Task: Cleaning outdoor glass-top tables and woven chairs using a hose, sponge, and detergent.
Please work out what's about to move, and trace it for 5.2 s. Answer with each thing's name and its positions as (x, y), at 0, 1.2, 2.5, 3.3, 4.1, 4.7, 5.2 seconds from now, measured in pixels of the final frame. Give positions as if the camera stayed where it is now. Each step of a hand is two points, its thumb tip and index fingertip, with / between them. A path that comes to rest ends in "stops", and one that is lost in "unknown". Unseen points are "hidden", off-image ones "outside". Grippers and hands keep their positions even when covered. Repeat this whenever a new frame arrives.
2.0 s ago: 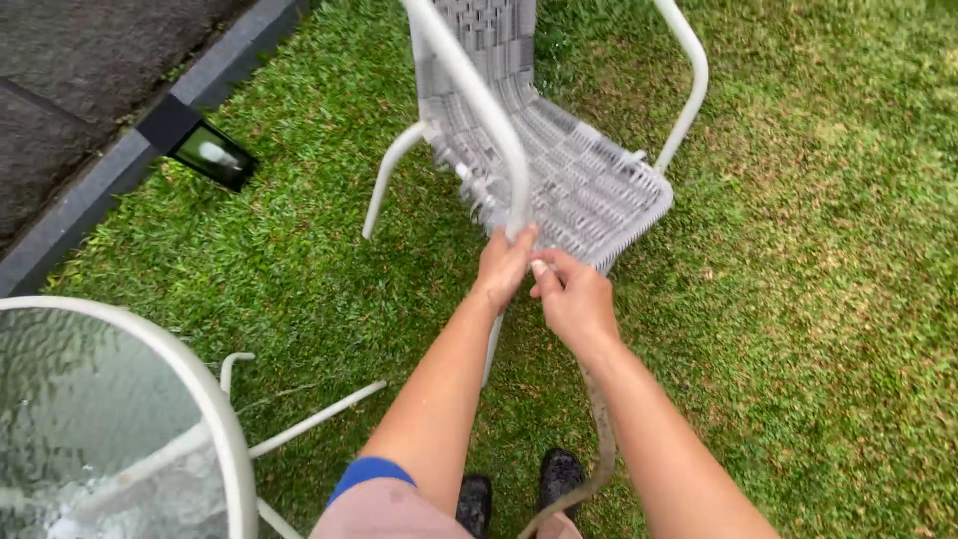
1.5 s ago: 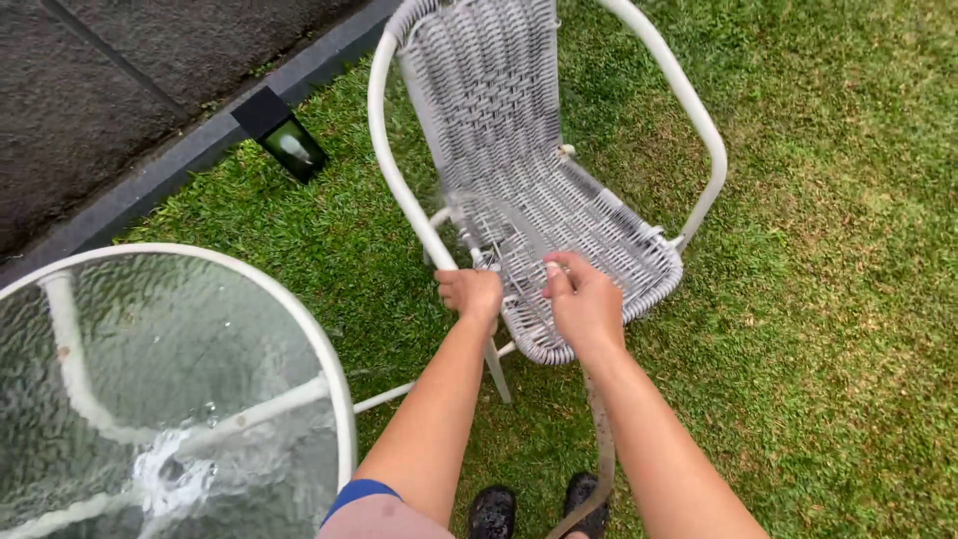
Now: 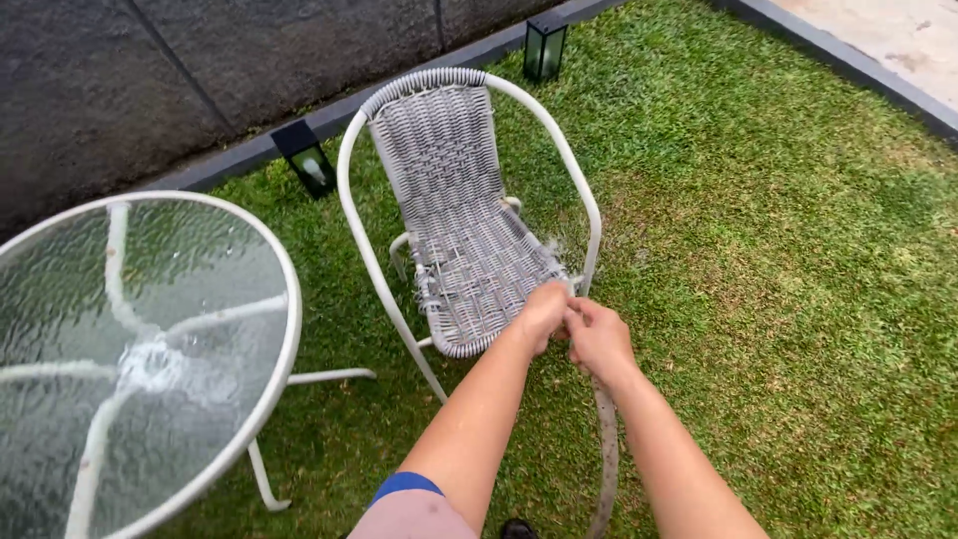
beige garden hose: (608, 449) outside outside stops
left hand: (564, 292)/(578, 299) (94, 495)/(130, 496) (747, 293)/(759, 287) outside outside outside outside
right hand: (574, 310)/(572, 300) (89, 471)/(78, 469) (791, 305)/(781, 295) outside outside outside outside

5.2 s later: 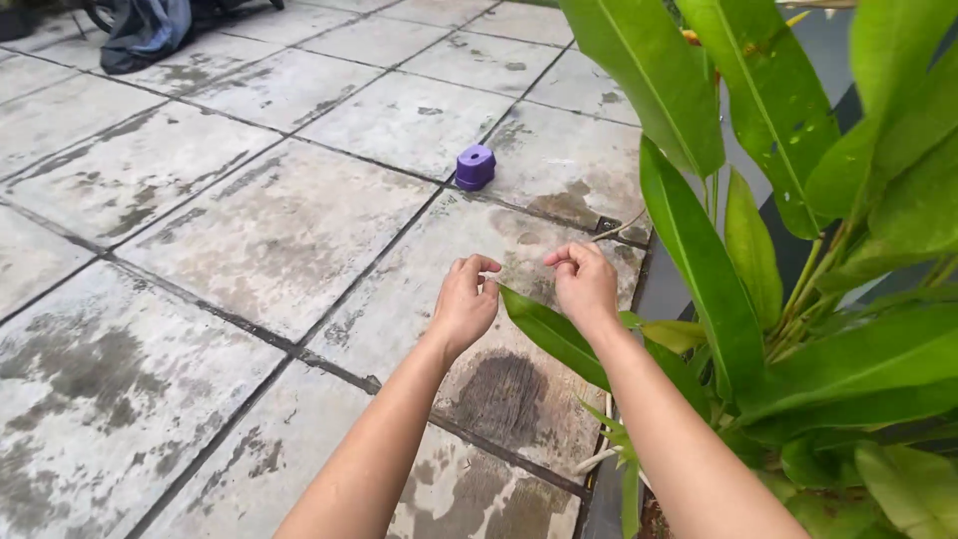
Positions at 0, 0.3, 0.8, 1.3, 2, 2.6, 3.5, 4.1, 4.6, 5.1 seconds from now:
water tap with white handle: hidden (715, 107) (715, 107) (715, 107) (716, 114) outside hidden hidden hidden hidden
left hand: (490, 281)/(496, 267) (522, 211)/(528, 204) (565, 119)/(572, 118) (616, 91)/(623, 91) (648, 106)/(654, 105) (683, 29)/(688, 30) unknown
right hand: (567, 263)/(551, 261) (596, 197)/(587, 194) (631, 116)/(623, 114) (696, 105)/(695, 102) (700, 125)/(707, 123) (689, 40)/(698, 22) unknown

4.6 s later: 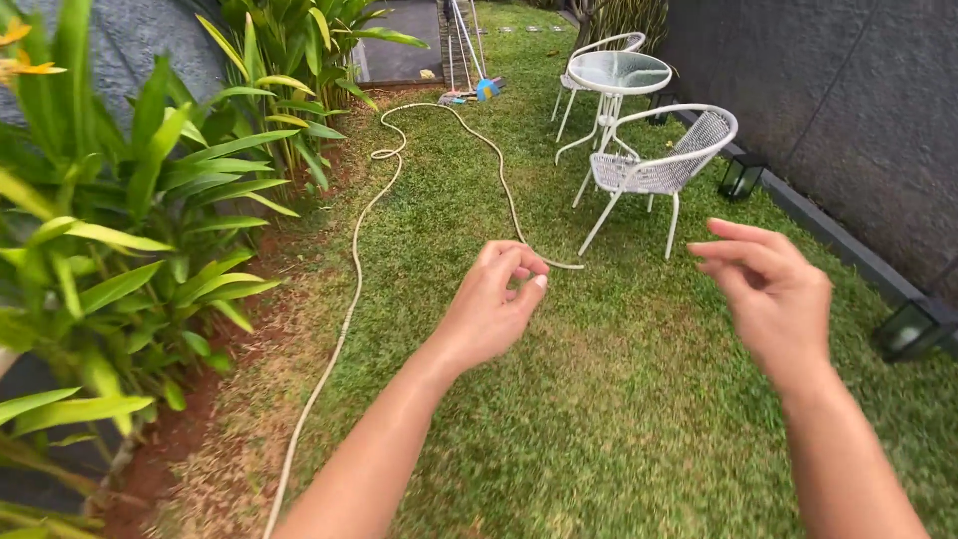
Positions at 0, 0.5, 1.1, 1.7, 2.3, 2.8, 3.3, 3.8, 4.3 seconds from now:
left hand: (542, 280)/(542, 277) (500, 155)/(501, 158) (507, 89)/(506, 91) (469, 47)/(468, 49) (477, 22)/(477, 24) (469, 23)/(469, 26) (465, 38)/(464, 39) (462, 87)/(461, 89) (462, 108)/(459, 111)
right hand: (713, 258)/(700, 245) (583, 148)/(572, 144) (561, 85)/(554, 83) (504, 49)/(499, 47) (499, 27)/(496, 26) (480, 18)/(477, 18) (474, 36)/(472, 36) (469, 91)/(467, 93) (468, 108)/(466, 107)

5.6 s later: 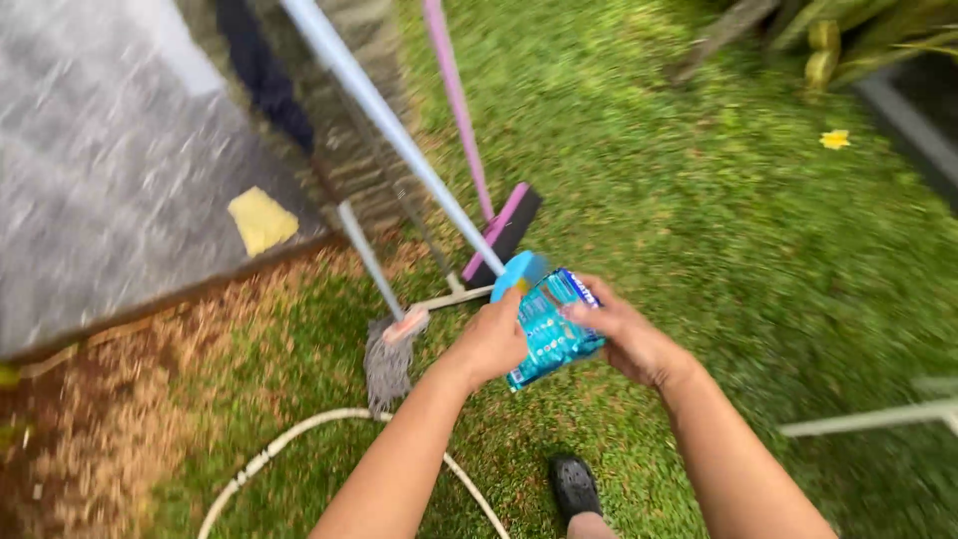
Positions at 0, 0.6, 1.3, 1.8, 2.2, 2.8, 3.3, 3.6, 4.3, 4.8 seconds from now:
turquoise detergent sachet: (554, 329) outside hidden hidden hidden hidden outside outside outside outside
left hand: (513, 325)/(515, 299) outside outside outside outside outside outside outside outside outside
right hand: (580, 294)/(561, 278) outside unknown

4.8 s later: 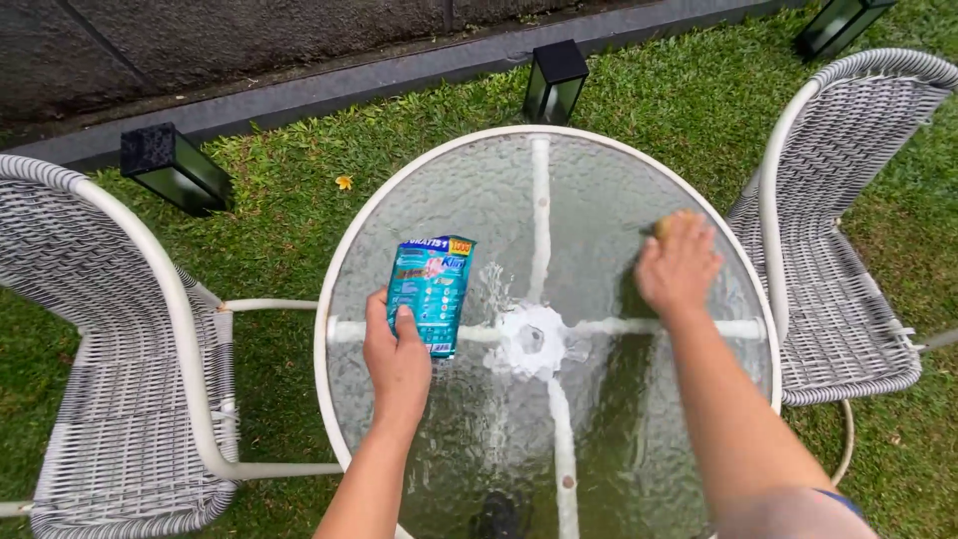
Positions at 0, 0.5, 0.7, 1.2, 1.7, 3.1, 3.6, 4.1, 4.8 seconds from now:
turquoise detergent sachet: (430, 295) (388, 306) (367, 302) (326, 314) (315, 317) (475, 359) (509, 408) (527, 403) (432, 366)
yellow and blue sponge: (669, 231) (625, 172) (420, 245) (397, 224) (427, 171) (518, 411) (560, 421) (564, 397) (576, 401)
left hand: (404, 308)/(398, 293) (363, 325)/(357, 308) (340, 321)/(334, 308) (293, 336)/(289, 323) (276, 343)/(274, 332) (456, 417)/(438, 366) (470, 477)/(492, 416) (486, 456)/(498, 425) (402, 412)/(406, 377)
right hand: (650, 240)/(672, 210) (593, 183)/(615, 168) (418, 285)/(418, 234) (392, 260)/(394, 229) (400, 216)/(403, 176) (458, 444)/(483, 392) (505, 438)/(516, 401) (525, 419)/(537, 396) (578, 369)/(567, 382)

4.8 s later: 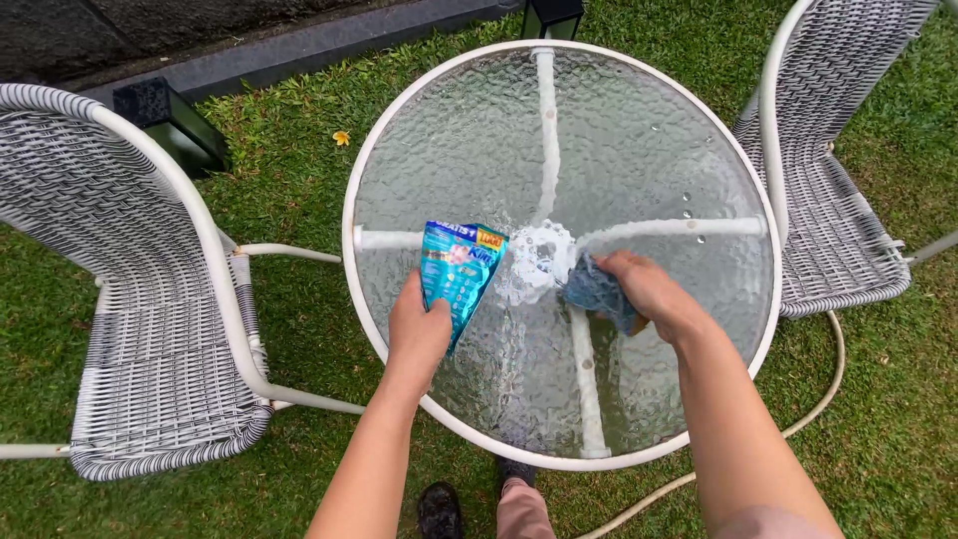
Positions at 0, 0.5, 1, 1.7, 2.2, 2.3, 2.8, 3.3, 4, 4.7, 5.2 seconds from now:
turquoise detergent sachet: (458, 280) (414, 262) (399, 256) (323, 256) (259, 286) (221, 306) (195, 332) stops
yellow and blue sponge: (600, 293) (598, 223) (571, 211) (575, 199) (314, 231) (204, 267) (230, 260) (455, 204) (426, 108) (682, 142) (637, 248)
left hand: (440, 304)/(440, 276) (405, 299)/(397, 263) (389, 293)/(377, 254) (307, 284)/(301, 260) (199, 322)/(192, 299) (158, 342)/(158, 322) (208, 304)/(206, 283) (334, 236)/(366, 223) (377, 198)/(356, 182) (509, 200)/(504, 159) (547, 261)/(553, 221)
right hand: (602, 262)/(590, 279) (569, 259)/(569, 234) (546, 244)/(562, 206) (556, 235)/(573, 186) (335, 239)/(330, 220) (211, 266)/(211, 248) (229, 244)/(229, 216) (441, 248)/(438, 209) (421, 147)/(418, 106) (646, 155)/(672, 136) (607, 275)/(635, 237)

